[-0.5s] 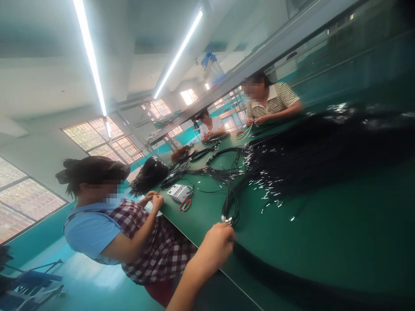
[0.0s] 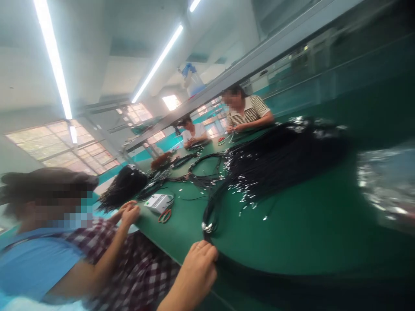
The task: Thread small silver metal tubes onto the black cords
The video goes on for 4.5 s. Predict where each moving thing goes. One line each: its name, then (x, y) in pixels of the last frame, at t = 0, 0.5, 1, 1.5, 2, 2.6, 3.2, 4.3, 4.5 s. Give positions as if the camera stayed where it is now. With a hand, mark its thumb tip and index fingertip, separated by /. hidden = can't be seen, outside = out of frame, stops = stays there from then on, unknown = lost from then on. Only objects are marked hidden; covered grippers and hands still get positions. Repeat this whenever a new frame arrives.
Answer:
black cord: hidden (391, 251) (372, 210) (371, 214) (366, 221) (368, 214) (377, 228) (357, 208) (368, 208)
left hand: (204, 267)/(215, 267) (379, 260)/(388, 270) (370, 212)/(380, 221) (369, 216)/(388, 229) (372, 224)/(376, 214) (383, 213)/(375, 206) (393, 232)/(412, 233) (372, 208)/(372, 205) (371, 211)/(385, 224)

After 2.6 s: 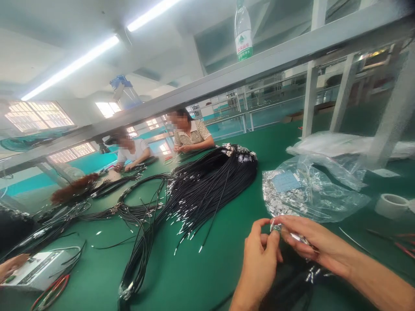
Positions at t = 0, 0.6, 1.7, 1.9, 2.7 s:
handful of small silver metal tubes: (300, 238) (300, 242) (309, 251) hidden hidden
black cord: (270, 232) (277, 244) (264, 229) (270, 228) (273, 232)
left hand: (277, 231)/(274, 224) (284, 245)/(292, 243) (271, 228)/(272, 224) (271, 230)/(279, 240) (272, 237)/(281, 250)
right hand: (278, 217)/(273, 226) (277, 218)/(274, 232) (274, 218)/(280, 238) (278, 212)/(287, 231) (278, 214)/(282, 227)

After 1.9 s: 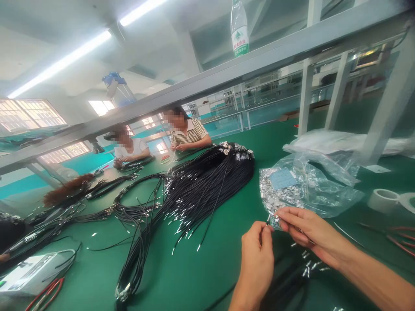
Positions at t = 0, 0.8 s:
left hand: (268, 227)/(276, 237) (270, 234)/(278, 247)

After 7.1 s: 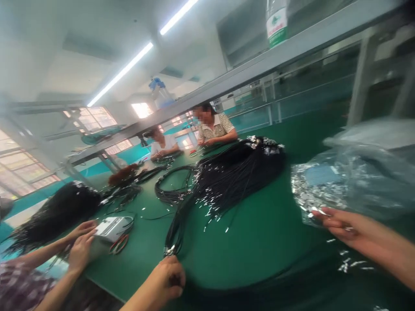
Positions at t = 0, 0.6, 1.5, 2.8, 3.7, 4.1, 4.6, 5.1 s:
handful of small silver metal tubes: hidden (348, 225) (327, 236) hidden (339, 224) (335, 228) (331, 239) (330, 245)
black cord: hidden hidden (297, 222) (302, 221) (301, 223) (303, 223) (307, 235) (307, 236)
left hand: (175, 295)/(183, 290) (243, 282)/(254, 277) (315, 226)/(315, 228) (299, 225)/(304, 223) (306, 224)/(311, 219) (312, 224)/(318, 223) (331, 240)/(328, 239) (332, 242)/(331, 241)

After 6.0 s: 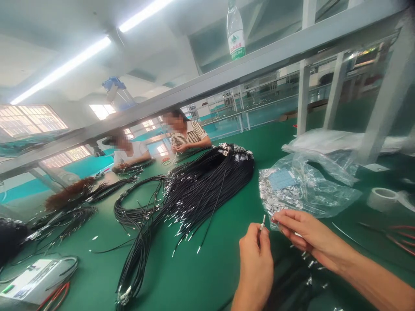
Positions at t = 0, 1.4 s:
black cord: (260, 232) (272, 234)
left hand: (266, 228)/(271, 242) (272, 235)/(281, 248)
right hand: (272, 213)/(280, 227) (270, 225)/(280, 236)

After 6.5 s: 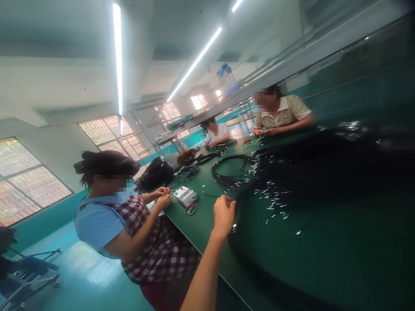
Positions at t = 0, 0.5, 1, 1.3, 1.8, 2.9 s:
black cord: hidden hidden (307, 265) (349, 224) outside outside
left hand: (233, 202)/(233, 202) (248, 262)/(253, 262) (254, 247)/(253, 248) (354, 247)/(343, 239) outside outside

